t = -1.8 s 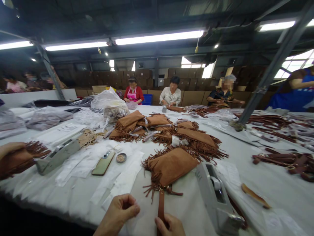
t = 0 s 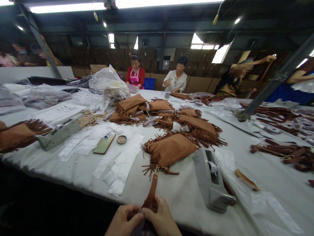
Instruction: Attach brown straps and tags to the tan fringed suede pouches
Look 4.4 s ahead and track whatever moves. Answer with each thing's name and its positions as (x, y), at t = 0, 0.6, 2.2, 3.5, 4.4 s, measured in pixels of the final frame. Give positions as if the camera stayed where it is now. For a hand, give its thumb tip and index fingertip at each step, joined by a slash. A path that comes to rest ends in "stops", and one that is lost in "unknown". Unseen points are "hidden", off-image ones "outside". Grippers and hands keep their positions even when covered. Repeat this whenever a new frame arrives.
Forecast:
tan fringed suede pouch: (172, 149) (169, 156) (162, 166) (160, 168) (160, 168)
brown wrist strap with clasp: (151, 195) (141, 203) (133, 214) (142, 209) (143, 209)
clear plastic sleeve: (140, 226) (128, 229) (126, 225) (140, 210) (142, 212)
left hand: (145, 213)/(146, 217) (136, 214)/(135, 217) (126, 227)/outside (145, 199)/(142, 206) (149, 195)/(152, 204)
right hand: (141, 214)/(142, 196) (143, 187)/(145, 187) (148, 186)/(146, 194) (155, 181)/(155, 190) (154, 182)/(153, 192)

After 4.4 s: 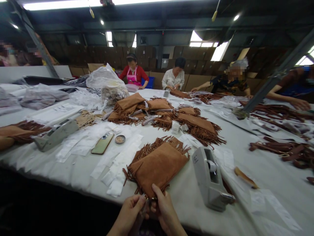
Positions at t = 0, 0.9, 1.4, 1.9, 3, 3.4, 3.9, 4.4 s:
brown wrist strap with clasp: (142, 210) (142, 210) (139, 212) (141, 210) (135, 224) (132, 221) (131, 217) (136, 215)
clear plastic sleeve: (140, 212) (142, 208) (139, 213) (141, 210) (135, 222) (133, 219) (133, 213) (139, 205)
left hand: (147, 196)/(151, 204) (150, 204)/(150, 202) (145, 204)/(146, 210) (149, 193)/(147, 200) (149, 189)/(148, 196) (143, 190)/(143, 196) (134, 199)/(136, 212) (136, 203)/(140, 214)
right hand: (153, 182)/(151, 193) (153, 183)/(152, 193) (153, 183)/(152, 190) (152, 184)/(150, 193) (147, 198)/(144, 205) (140, 200)/(139, 205) (142, 191)/(142, 200) (140, 193)/(143, 200)

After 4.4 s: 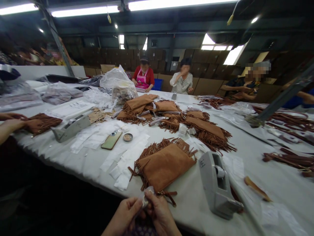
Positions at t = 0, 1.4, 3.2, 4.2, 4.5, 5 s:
brown wrist strap with clasp: (142, 208) (141, 206) (148, 204) (147, 204) (145, 203) (148, 207)
left hand: (142, 197)/(145, 209) (137, 207)/(138, 201) (149, 205)/(149, 207) (148, 207)/(153, 205) (148, 206)/(148, 199) (149, 201)/(151, 206)
right hand: (146, 189)/(148, 196) (151, 184)/(151, 190) (231, 222)/(228, 227) (149, 200)/(151, 209) (148, 199)/(151, 210) (151, 204)/(150, 209)

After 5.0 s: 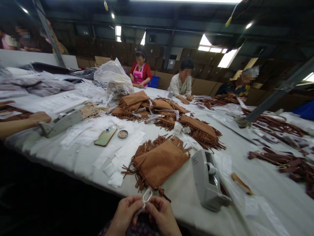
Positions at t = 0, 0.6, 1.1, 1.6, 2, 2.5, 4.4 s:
tan fringed suede pouch: (159, 163) (159, 163) (165, 154) (167, 158) (165, 157) (170, 151) (167, 151)
brown wrist strap with clasp: (143, 204) (144, 199) (150, 195) (167, 193) (166, 194) (159, 184) (159, 184)
clear plastic sleeve: (145, 201) (145, 197) (150, 195) (167, 193) (166, 194) (159, 184) (159, 184)
left hand: (145, 198)/(146, 202) (143, 199)/(145, 199) (154, 198)/(155, 202) unknown
right hand: (146, 201)/(145, 205) (145, 199)/(142, 191) (158, 169)/(159, 170) (167, 177)/(167, 181) (175, 183)/(175, 178) (163, 173)/(161, 180) unknown

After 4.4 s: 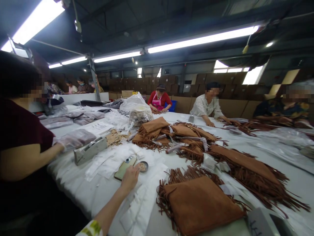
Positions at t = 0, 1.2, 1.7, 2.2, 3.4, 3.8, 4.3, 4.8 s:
tan fringed suede pouch: (201, 205) (201, 205) (201, 205) (201, 205) (196, 213) (196, 212) (196, 204) (197, 205)
clear plastic sleeve: hidden hidden (128, 189) outside outside outside outside outside
left hand: (138, 170)/(140, 167) (137, 176)/(136, 175) (132, 174)/(134, 178) outside outside outside outside (185, 235)/outside

